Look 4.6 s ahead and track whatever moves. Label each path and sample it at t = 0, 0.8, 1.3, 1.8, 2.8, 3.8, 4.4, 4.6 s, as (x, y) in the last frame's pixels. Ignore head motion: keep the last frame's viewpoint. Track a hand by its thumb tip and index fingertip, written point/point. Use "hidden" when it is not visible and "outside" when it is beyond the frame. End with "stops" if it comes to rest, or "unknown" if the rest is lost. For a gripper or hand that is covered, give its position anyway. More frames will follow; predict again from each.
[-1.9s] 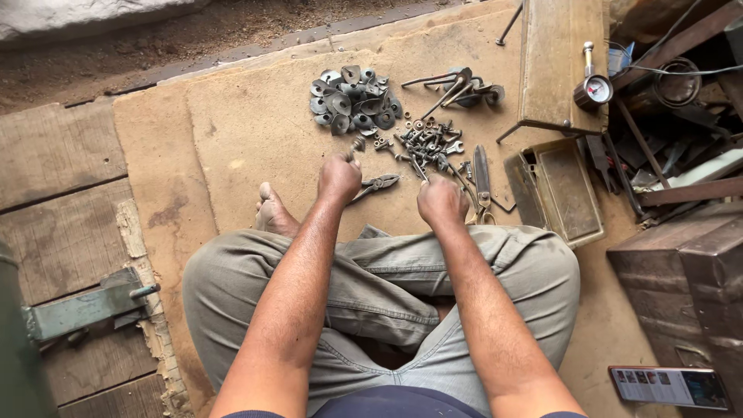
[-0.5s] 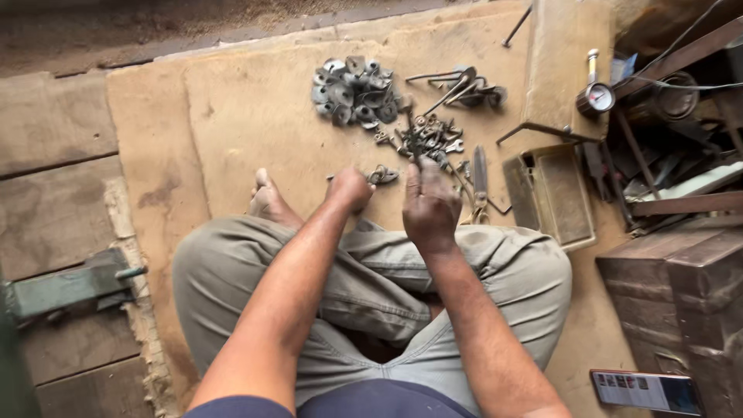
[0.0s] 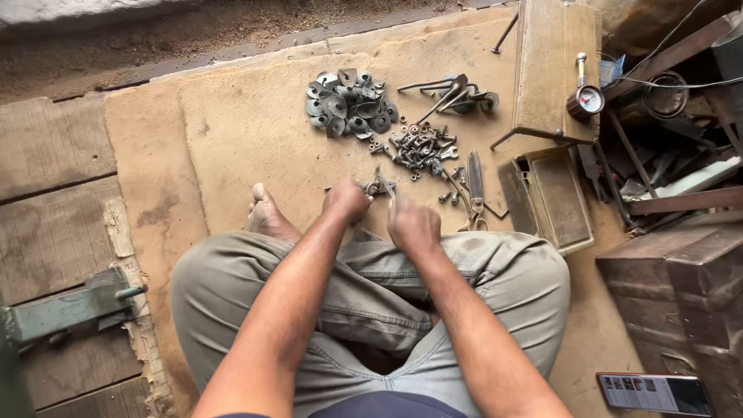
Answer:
open-ended wrench: (392, 195) (399, 170) (403, 179) (408, 181) (395, 173) (391, 176) (384, 176) (383, 176)
bent metal rod with washer and nut: (373, 187) (371, 185) (370, 184) (368, 167) (369, 187) (371, 171) (359, 165) (358, 165)
left hand: (372, 200)/(357, 193) (371, 204)/(360, 201) (372, 196)/(366, 193) (366, 179)/(364, 175) (367, 194)/(367, 189) (367, 171)/(366, 167) (361, 172)/(359, 161) (359, 168)/(357, 160)
right hand: (389, 201)/(398, 199) (404, 201)/(405, 192) (404, 200)/(399, 199) (402, 196)/(402, 198) (401, 188)/(401, 185) (395, 190)/(395, 190) stops

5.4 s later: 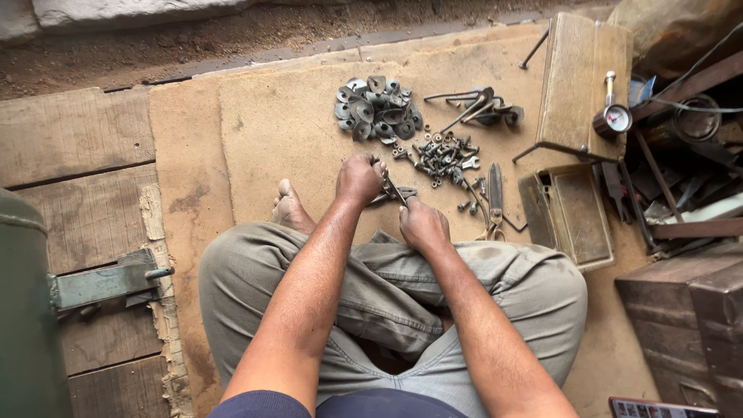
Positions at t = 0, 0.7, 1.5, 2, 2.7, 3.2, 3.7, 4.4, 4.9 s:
open-ended wrench: (396, 192) (435, 154) (417, 184) (402, 198) (401, 186) (438, 160) (437, 174) (451, 180) (440, 185)
bent metal rod with washer and nut: (381, 171) (377, 164) (380, 179) (378, 180) (377, 183) (390, 167) (398, 160) (438, 178) (430, 183)
left hand: (381, 161)/(370, 161) (382, 165)/(375, 168) (373, 162)/(366, 166) (369, 164)/(365, 164) (367, 162)/(361, 161) (374, 147)/(376, 157) (379, 142)/(381, 153) (381, 201)/(384, 193) (396, 202)/(377, 201)
right hand: (401, 206)/(408, 208) (415, 189)/(417, 189) (411, 194)/(414, 194) (407, 203)/(413, 202) (412, 200)/(415, 204) (428, 176)/(422, 175) (420, 177)/(418, 175) (434, 180)/(430, 185) (425, 189)/(423, 191)

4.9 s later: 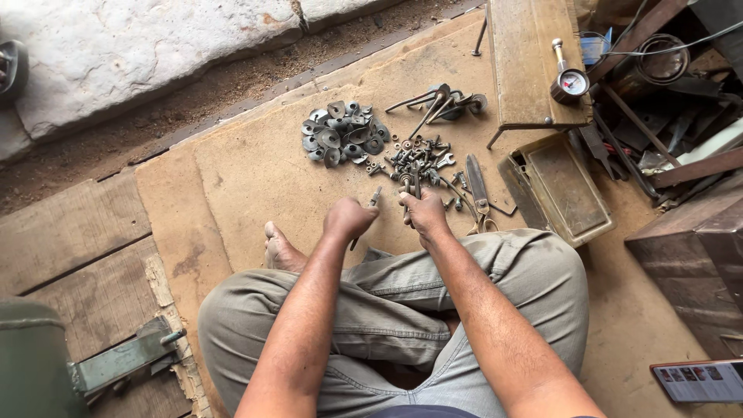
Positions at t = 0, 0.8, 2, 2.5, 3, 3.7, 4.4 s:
metal pliers: (374, 202) (377, 189) (369, 173) (366, 178) (379, 191) (386, 192) (388, 192)
open-ended wrench: (417, 186) (412, 187) (416, 187) (419, 175) (434, 165) stops
bent metal rod with washer and nut: (406, 186) (398, 184) (397, 203) (397, 189) (408, 171) stops
left hand: (377, 212)/(359, 215) (374, 206)/(374, 211) (372, 183)/(364, 200) (366, 190)/(367, 200) (376, 204)/(372, 213) (382, 203)/(380, 213) (384, 205)/(382, 214)
right hand: (402, 193)/(401, 196) (396, 191)/(394, 193) (400, 191)/(399, 195) (402, 178)/(403, 182) (413, 164)/(415, 169) (410, 169)/(416, 175) (412, 171)/(415, 177)

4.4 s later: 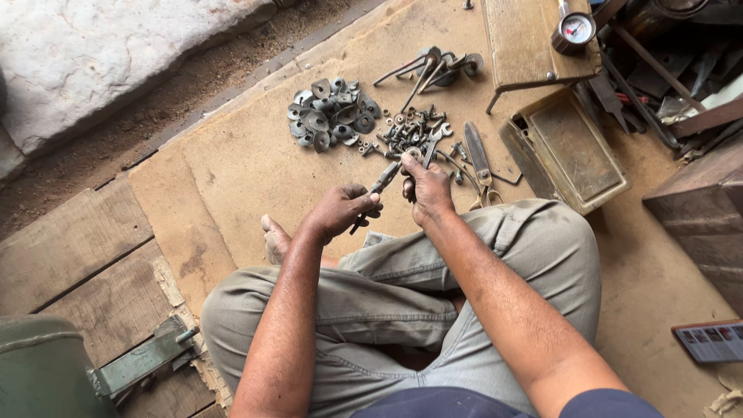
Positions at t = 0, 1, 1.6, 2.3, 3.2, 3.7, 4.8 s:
metal pliers: (383, 180) (380, 181) (368, 177) (364, 199) (347, 187) (330, 185) (332, 187)
open-ended wrench: (430, 152) (425, 153) (418, 156) (394, 172) (389, 168) (379, 176) (360, 198)
bent metal rod with washer and nut: (407, 158) (405, 162) (387, 155) (377, 187) (369, 161) (346, 167) (347, 171)
left hand: (377, 197)/(377, 205) (378, 198)/(369, 205) (372, 202)/(361, 202) (372, 220)/(357, 210) (352, 222)/(338, 224) (340, 216)/(324, 223) (332, 223)/(326, 223)
right hand: (406, 156)/(410, 162) (403, 158)/(404, 166) (400, 159)/(401, 166) (374, 177)/(379, 187) (382, 170)/(375, 185) (386, 185)/(384, 187) (359, 190)/(356, 193)

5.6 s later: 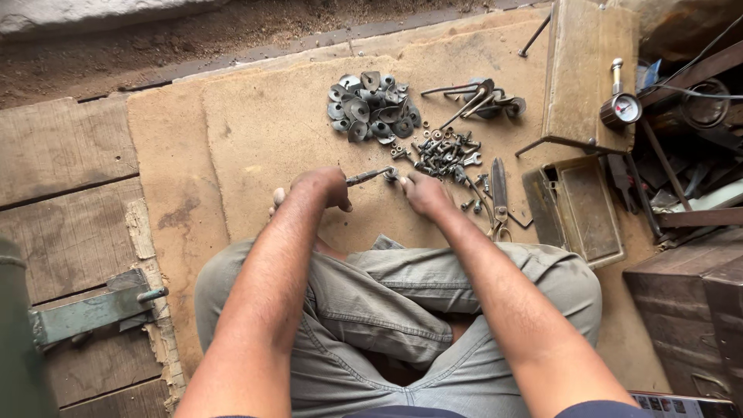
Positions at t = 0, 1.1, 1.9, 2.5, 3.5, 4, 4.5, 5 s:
left hand: (347, 212)/(337, 198) (349, 204)/(336, 209) (339, 203)/(331, 204) (336, 200)/(332, 202) (338, 204)/(331, 207) (343, 203)/(331, 200) (345, 199)/(335, 201) (354, 202)/(337, 191)
right hand: (401, 179)/(406, 179) (384, 178)/(389, 165) (386, 178)/(390, 176) (387, 177)/(390, 175) (385, 181)/(389, 181) (385, 180)/(390, 183) (386, 180)/(391, 180) (413, 179)/(415, 181)

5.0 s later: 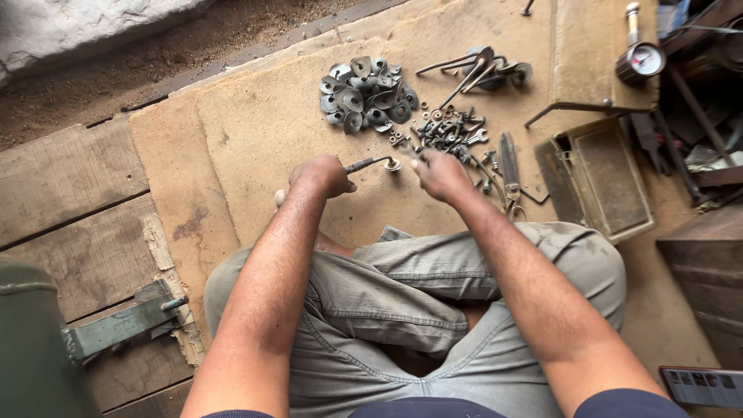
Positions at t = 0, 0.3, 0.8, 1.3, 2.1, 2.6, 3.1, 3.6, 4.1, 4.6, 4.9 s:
open-ended wrench: (414, 154) (408, 168) stops
left hand: (354, 191)/(337, 181) (348, 183)/(341, 178) (338, 180)/(338, 177) (336, 182)/(337, 178) (351, 178)/(338, 180) (345, 182)/(340, 195) (362, 192)/(363, 203) (371, 180)/(365, 189) (389, 184)/(367, 193) (385, 189)/(364, 192) (384, 192)/(367, 193)
right hand: (413, 162)/(416, 163) (412, 176)/(422, 181) (416, 176)/(422, 178) (406, 173)/(420, 176) (401, 170)/(414, 174) (410, 173)/(417, 177) (413, 175)/(415, 173) (413, 178)/(416, 177) (404, 172)/(413, 176) (405, 172)/(418, 175) (407, 172)/(419, 174)

